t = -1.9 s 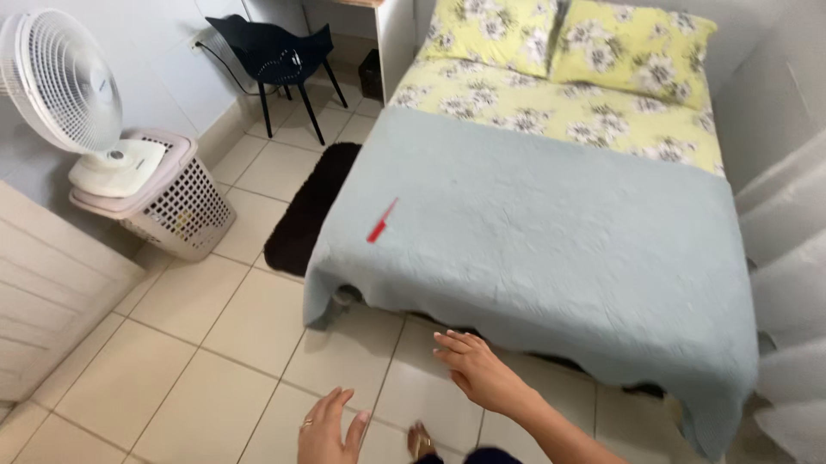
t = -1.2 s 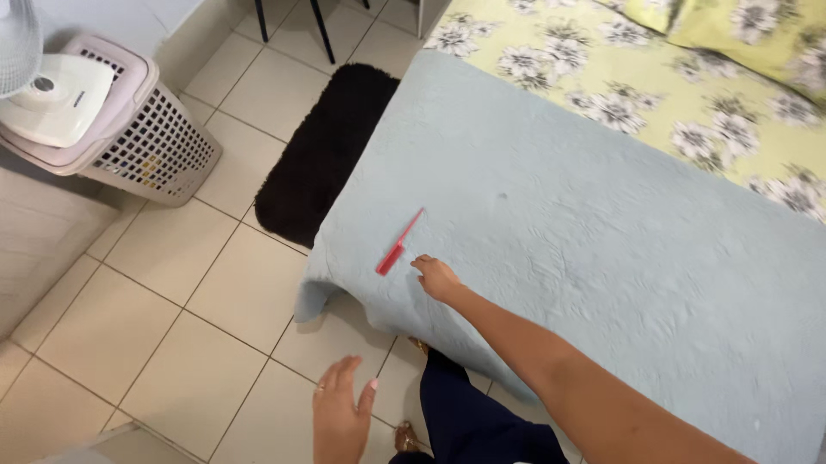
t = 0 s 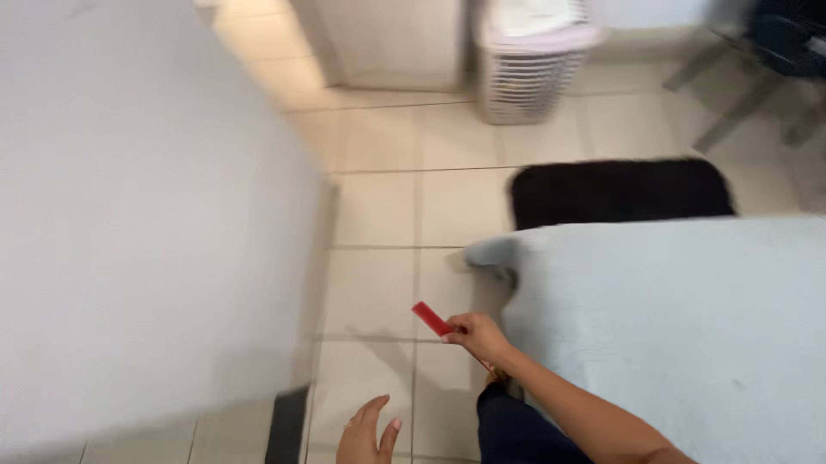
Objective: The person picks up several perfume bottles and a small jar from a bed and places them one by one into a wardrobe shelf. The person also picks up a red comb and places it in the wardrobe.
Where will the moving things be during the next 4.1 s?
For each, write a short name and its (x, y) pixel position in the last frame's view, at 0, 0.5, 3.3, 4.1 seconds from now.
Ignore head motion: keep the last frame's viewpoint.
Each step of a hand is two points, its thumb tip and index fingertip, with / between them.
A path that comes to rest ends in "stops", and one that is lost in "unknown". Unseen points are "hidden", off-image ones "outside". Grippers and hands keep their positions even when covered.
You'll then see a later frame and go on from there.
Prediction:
red tail comb: (447, 333) outside hidden outside
left hand: (395, 418)/(385, 396) outside outside outside
right hand: (443, 340)/(446, 333) outside outside outside

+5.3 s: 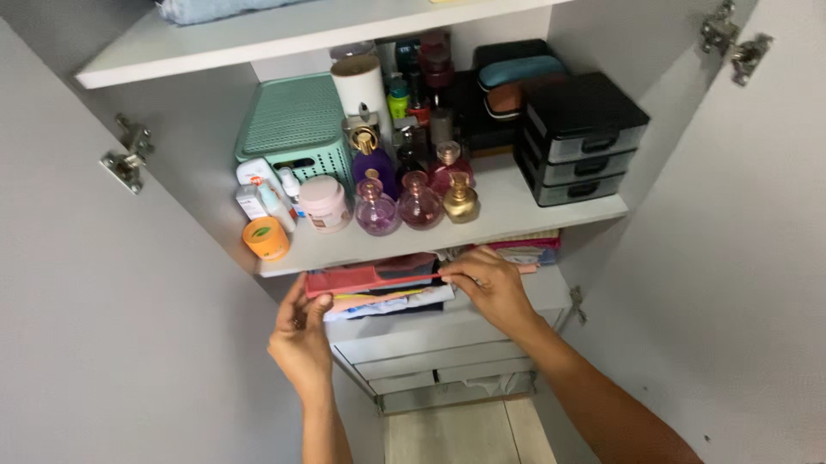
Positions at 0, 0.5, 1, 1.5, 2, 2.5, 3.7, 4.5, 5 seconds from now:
red tail comb: (377, 278) (290, 162) (277, 113) (271, 106) (271, 104) (271, 107) stops
left hand: (324, 296)/(301, 277) (282, 170)/(257, 145) (324, 324)/(322, 311) (350, 380)/(354, 378) (359, 388)/(361, 383) (364, 384)/(369, 379) (338, 378)/(343, 372) (369, 372)/(368, 358) unknown
right hand: (446, 280)/(444, 269) (342, 217)/(346, 210) (293, 133)/(296, 136) (274, 127)/(275, 128) (263, 130)/(266, 128) (259, 135)/(266, 137) (295, 139)/(295, 120) (573, 382)/(561, 358) (639, 407)/(641, 385)

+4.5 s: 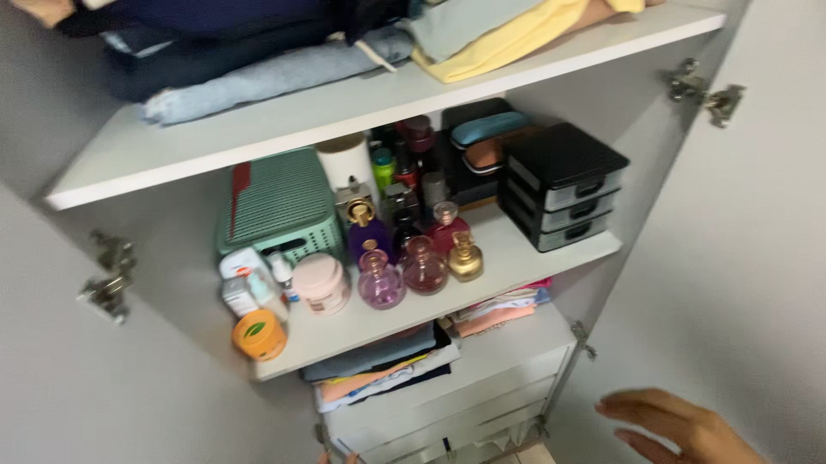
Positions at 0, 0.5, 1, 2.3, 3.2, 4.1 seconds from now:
right hand: (620, 439)/(599, 414) (688, 451)/(682, 426) (746, 450)/(740, 407) outside/(739, 451) (548, 438)/(571, 355) (540, 385)/(556, 318)

